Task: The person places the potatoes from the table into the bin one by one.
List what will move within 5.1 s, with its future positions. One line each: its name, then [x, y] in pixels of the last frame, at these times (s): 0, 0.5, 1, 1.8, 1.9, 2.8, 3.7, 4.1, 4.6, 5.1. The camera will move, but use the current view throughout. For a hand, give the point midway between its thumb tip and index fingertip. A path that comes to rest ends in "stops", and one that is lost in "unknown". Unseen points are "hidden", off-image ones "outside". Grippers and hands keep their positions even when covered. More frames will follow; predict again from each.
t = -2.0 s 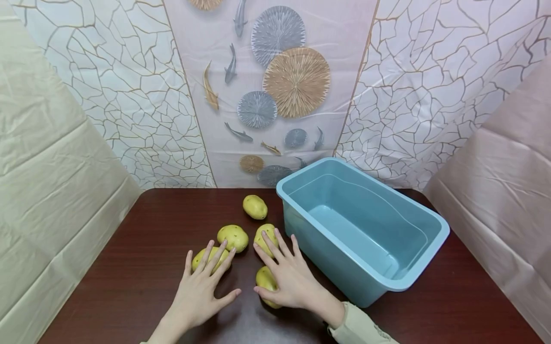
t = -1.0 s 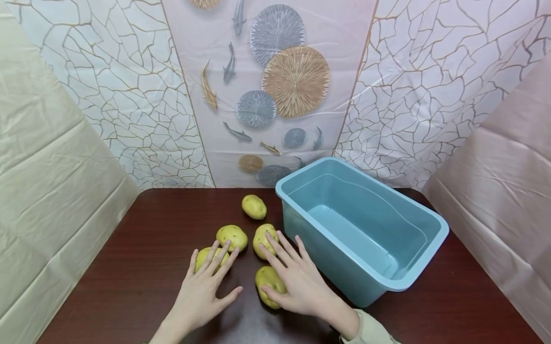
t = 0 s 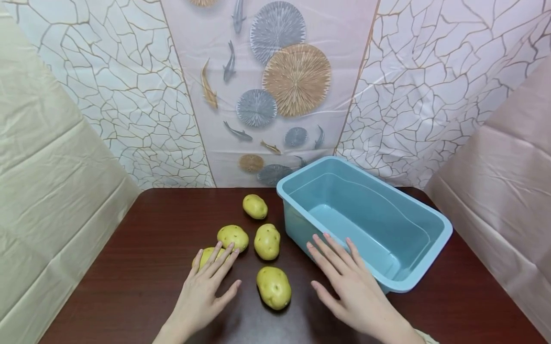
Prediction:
left hand: [246, 262] [247, 261] [247, 262] [247, 258] [247, 257] [249, 248] [253, 232] [247, 224] stops
right hand: [313, 260] [358, 250] [397, 235] [419, 221] [419, 218] [408, 204] unknown

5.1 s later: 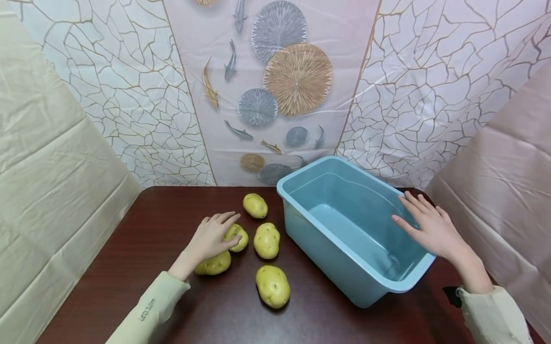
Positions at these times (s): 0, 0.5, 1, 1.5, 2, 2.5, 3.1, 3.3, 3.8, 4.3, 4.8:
left hand: [246, 224] [247, 227] [246, 230] [241, 236] [234, 241] [233, 251] [232, 258] stops

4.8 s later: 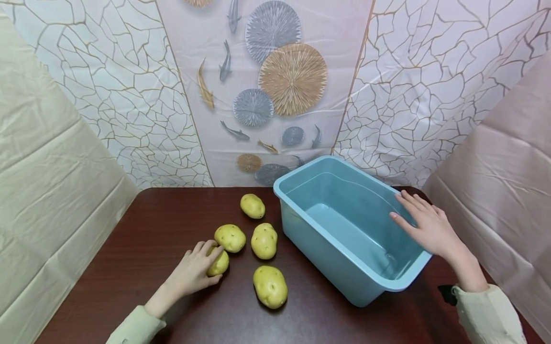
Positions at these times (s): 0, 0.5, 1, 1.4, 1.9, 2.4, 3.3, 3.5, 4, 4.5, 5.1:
yellow potato: [211, 261] [213, 259] [220, 257] [226, 254] [236, 248] [243, 239] [267, 221] [273, 216] [289, 209] [305, 203] [322, 193]
left hand: [229, 260] [231, 259] [237, 255] [244, 253] [253, 247] [259, 238] [283, 221] [288, 217] [304, 210] [319, 204] [336, 195]

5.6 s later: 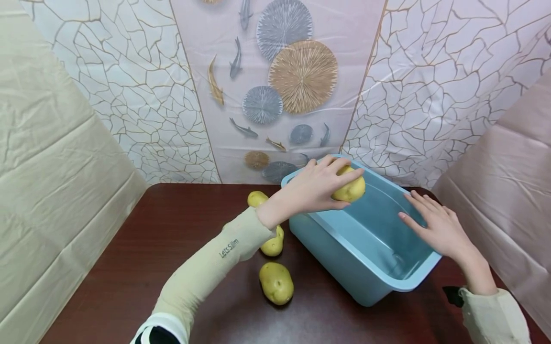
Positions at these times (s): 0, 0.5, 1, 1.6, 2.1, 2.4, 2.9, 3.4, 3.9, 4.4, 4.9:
yellow potato: [348, 185] [361, 180] [366, 180] [365, 180] [333, 207] stops
left hand: [360, 188] [372, 185] [376, 186] [376, 186] [378, 184] [374, 184] [367, 189] [354, 193] [339, 198] [328, 199] [315, 208]

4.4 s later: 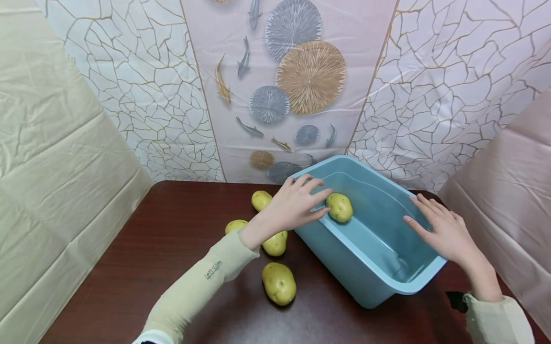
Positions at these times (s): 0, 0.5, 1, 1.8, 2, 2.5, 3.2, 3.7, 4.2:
left hand: [334, 201] [321, 209] [306, 217] [292, 238] [291, 244] [289, 259] [294, 279] [296, 288] [299, 289]

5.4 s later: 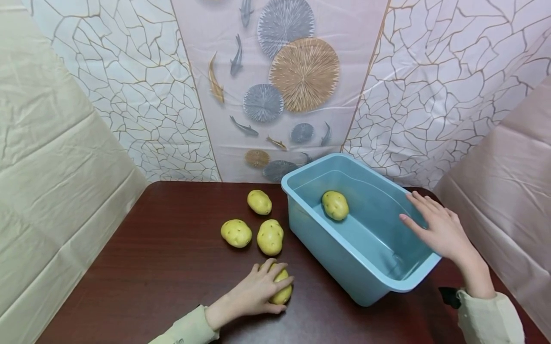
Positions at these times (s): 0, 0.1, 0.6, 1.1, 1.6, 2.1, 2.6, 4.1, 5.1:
yellow potato: [275, 284] [275, 284] [275, 284] [275, 283] [274, 282] [273, 281] [273, 273] [282, 257] [297, 234]
left hand: [296, 291] [295, 292] [293, 293] [292, 291] [290, 290] [290, 289] [290, 278] [298, 263] [314, 244]

